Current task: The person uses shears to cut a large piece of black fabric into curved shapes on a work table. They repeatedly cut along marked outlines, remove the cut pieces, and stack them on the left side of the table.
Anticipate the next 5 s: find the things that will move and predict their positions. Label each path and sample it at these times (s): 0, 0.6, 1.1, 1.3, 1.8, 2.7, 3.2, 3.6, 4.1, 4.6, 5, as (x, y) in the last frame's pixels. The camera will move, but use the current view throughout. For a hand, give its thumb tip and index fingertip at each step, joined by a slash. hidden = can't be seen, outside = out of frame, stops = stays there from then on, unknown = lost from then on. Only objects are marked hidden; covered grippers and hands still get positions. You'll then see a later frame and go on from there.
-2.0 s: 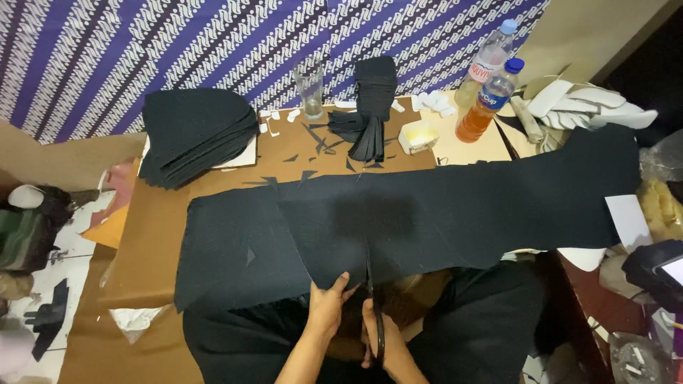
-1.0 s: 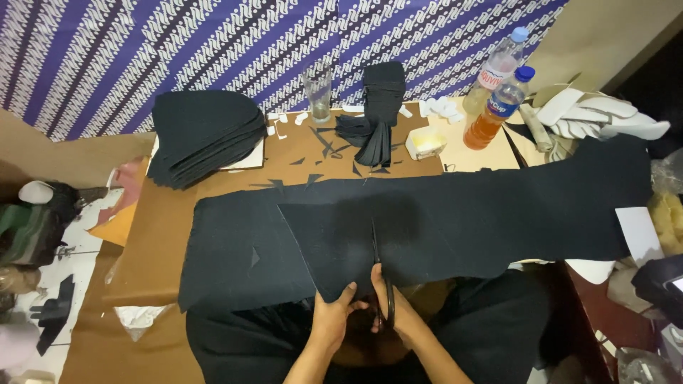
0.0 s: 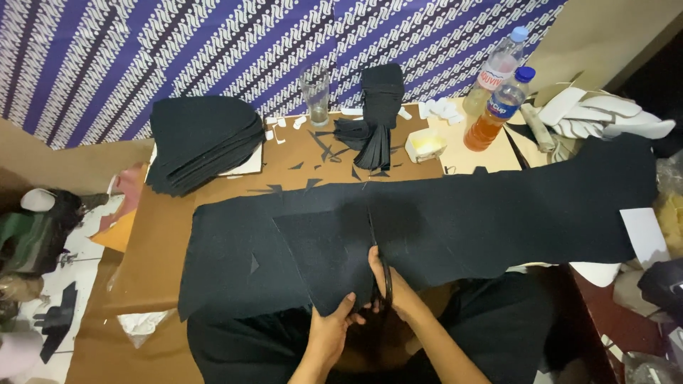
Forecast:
large black-handled shears: (378, 251) (394, 234) (429, 262) (415, 276) (384, 319) (388, 321) (389, 319) (389, 323) (391, 323) (393, 320) (405, 309)
curved black fabric piece: hidden (327, 263) (332, 239) (317, 230) (303, 228) (306, 233) (308, 232) (315, 231) (322, 238) stops
left hand: (353, 294)/(336, 276) (326, 299)/(318, 281) (349, 307)/(354, 279) (345, 264)/(322, 237) (341, 263)/(327, 243) (351, 272)/(333, 246) (349, 274)/(331, 247) (348, 278)/(331, 252) (352, 286)/(337, 252) (354, 286)/(344, 267) (354, 286)/(341, 257)
right hand: (372, 244)/(362, 291) (395, 233)/(378, 271) (369, 284)/(393, 276) (385, 291)/(385, 294) (381, 359)/(361, 343) (383, 362)/(365, 345) (372, 345)/(373, 353) (381, 343)/(380, 359) (382, 353)/(379, 366) (384, 346)/(381, 360) (397, 340)/(389, 347)

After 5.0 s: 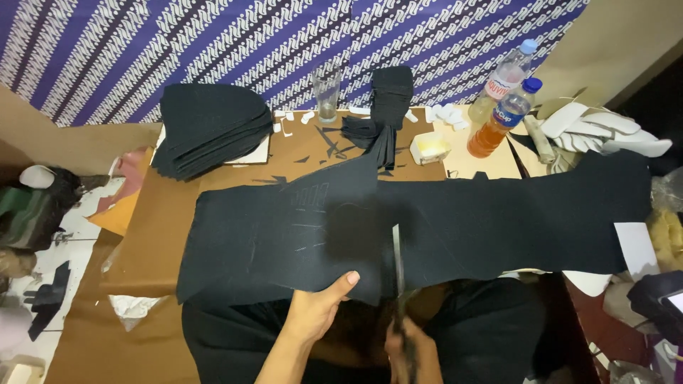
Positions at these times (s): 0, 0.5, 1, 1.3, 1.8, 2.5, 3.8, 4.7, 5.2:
large black-handled shears: (401, 304) (429, 272) (401, 293) (398, 292) (400, 304) (403, 297) (411, 290) (434, 278) (391, 306)
curved black fabric piece: (327, 231) (326, 253) (329, 262) (327, 264) (337, 272) (339, 278) (329, 274) (335, 284) (330, 285)
left hand: (354, 277)/(342, 249) (336, 282)/(337, 274) (341, 289)/(334, 310) (339, 293)/(338, 287) (352, 299)/(350, 292) (348, 308)/(322, 280) (331, 304)/(320, 278) (316, 256)/(307, 228) (316, 246)/(313, 222)
right hand: (392, 333)/(383, 340) (409, 292)/(395, 286) (399, 313)/(388, 282) (386, 333)/(377, 352) (395, 368)/(402, 373) (396, 312)/(394, 303) (397, 310)/(394, 327) (385, 308)/(399, 300) (394, 337)/(394, 308)

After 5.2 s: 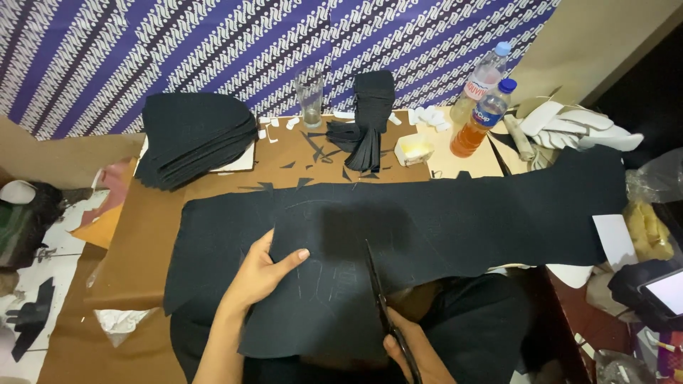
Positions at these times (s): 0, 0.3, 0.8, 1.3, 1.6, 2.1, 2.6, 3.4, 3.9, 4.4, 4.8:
large black-handled shears: (382, 305) (384, 302) (384, 305) (384, 304) (385, 306) (385, 309) (385, 310) (411, 287) (417, 287) (378, 309) (380, 306)
curved black fabric piece: (320, 286) (323, 291) (323, 292) (320, 302) (312, 306) (309, 317) (302, 325) (306, 332) (348, 271) (291, 249) (300, 247)
left hand: (305, 248)/(302, 224) (311, 253)/(312, 227) (312, 253)/(313, 228) (321, 268)/(323, 239) (316, 269)/(327, 243) (323, 285)/(338, 258) (322, 292)/(339, 273) (329, 299)/(345, 307) (357, 297)/(357, 287) (339, 282)/(320, 256) (343, 288)/(334, 271)
right hand: (386, 336)/(385, 307) (380, 335)/(365, 299) (379, 338)/(365, 313) (381, 341)/(365, 312) (383, 347)/(377, 345) (386, 349)/(369, 319) (386, 353)/(376, 339) (377, 317)/(383, 312) (364, 295)/(374, 300) (374, 333)/(352, 321) (381, 342)/(353, 331)

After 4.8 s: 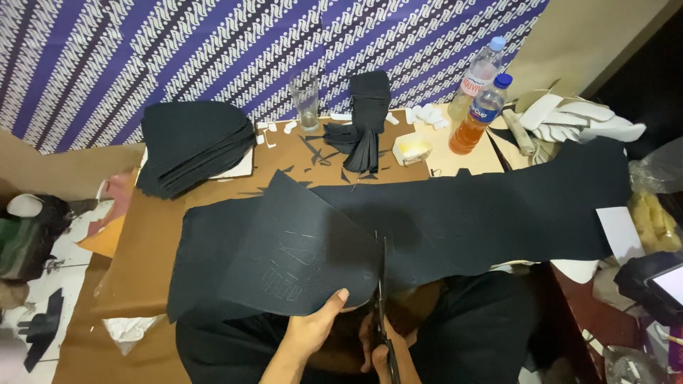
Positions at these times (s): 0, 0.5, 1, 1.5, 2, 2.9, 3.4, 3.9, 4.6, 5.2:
large black-handled shears: (381, 307) (382, 311) (383, 314) (382, 318) (409, 264) (384, 274) (376, 275) (379, 277) (379, 274) (389, 279)
curved black fabric piece: (299, 251) (298, 242) (294, 244) (301, 245) (320, 259) (268, 215) (276, 219) (255, 202) (184, 129) (193, 133)
left hand: (343, 291)/(334, 273) (329, 286)/(315, 248) (329, 287)/(327, 277) (325, 287)/(322, 263) (312, 279)/(302, 264) (289, 242)/(279, 276) (289, 242)/(275, 256) (261, 216)/(245, 209) (207, 130)/(211, 140) (318, 242)/(320, 241)
right hand: (382, 344)/(355, 333) (373, 352)/(379, 361) (378, 343)/(369, 346) (368, 343)/(375, 360) (372, 288)/(385, 282) (367, 295)/(372, 296) (361, 296)/(366, 296) (364, 297)/(370, 297) (364, 298)/(373, 296) (376, 293)/(378, 300)

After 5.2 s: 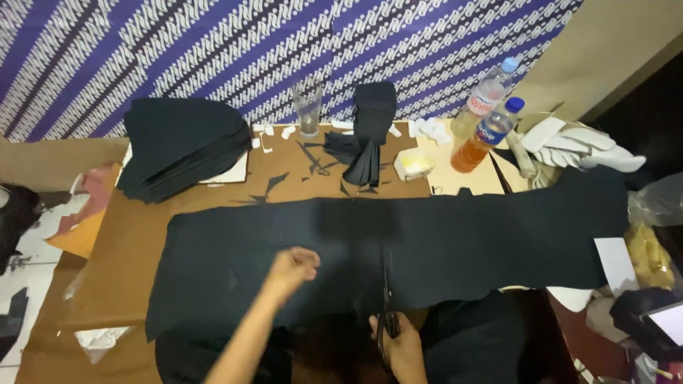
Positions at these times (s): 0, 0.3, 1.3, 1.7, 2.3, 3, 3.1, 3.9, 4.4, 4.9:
large black-handled shears: (386, 301) (392, 308) (396, 322) (388, 321) (380, 328) (367, 339) (367, 339) (366, 338) (365, 336) (364, 332)
long black fabric strip: (486, 243) (486, 243) (486, 243) (463, 249) stops
left hand: (312, 256)/(315, 255) (368, 272)/(352, 270) (310, 305)/(314, 295) (335, 272)/(320, 285) (344, 269)/(345, 267) (339, 289)/(316, 312) (339, 290)/(314, 316) (339, 291)/(319, 305) (338, 291)/(324, 299) (335, 297)/(331, 288)
right hand: (372, 316)/(374, 322) (378, 315)/(377, 328) (381, 331)/(381, 342) (382, 336)/(381, 332) unknown

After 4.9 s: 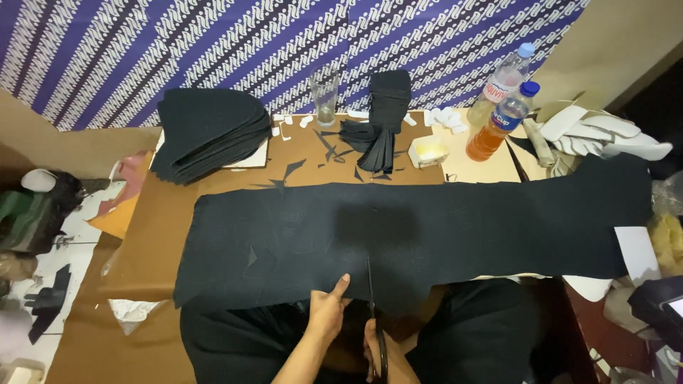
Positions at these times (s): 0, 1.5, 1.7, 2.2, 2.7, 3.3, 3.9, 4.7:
large black-handled shears: (374, 309) (372, 266) (371, 267) (370, 249) (367, 240) (384, 267) (387, 272) (391, 270)
long black fabric strip: (472, 230) (469, 230) (469, 230) (470, 230) (469, 229) (495, 228) stops
angular black fabric piece: hidden hidden hidden hidden hidden (319, 236) (329, 246) (324, 245)
left hand: (347, 275)/(343, 268) (348, 270)/(339, 258) (348, 270)/(333, 254) (347, 271)/(334, 255) (346, 271)/(339, 259) (333, 270)/(316, 268) (340, 285)/(330, 267) (334, 285)/(319, 299)
right hand: (370, 313)/(363, 347) (369, 261)/(363, 306) (366, 261)/(363, 299) (368, 242)/(362, 260) (362, 232)/(354, 268) (383, 287)/(367, 288) (392, 286)/(381, 300) (388, 289)/(381, 302)

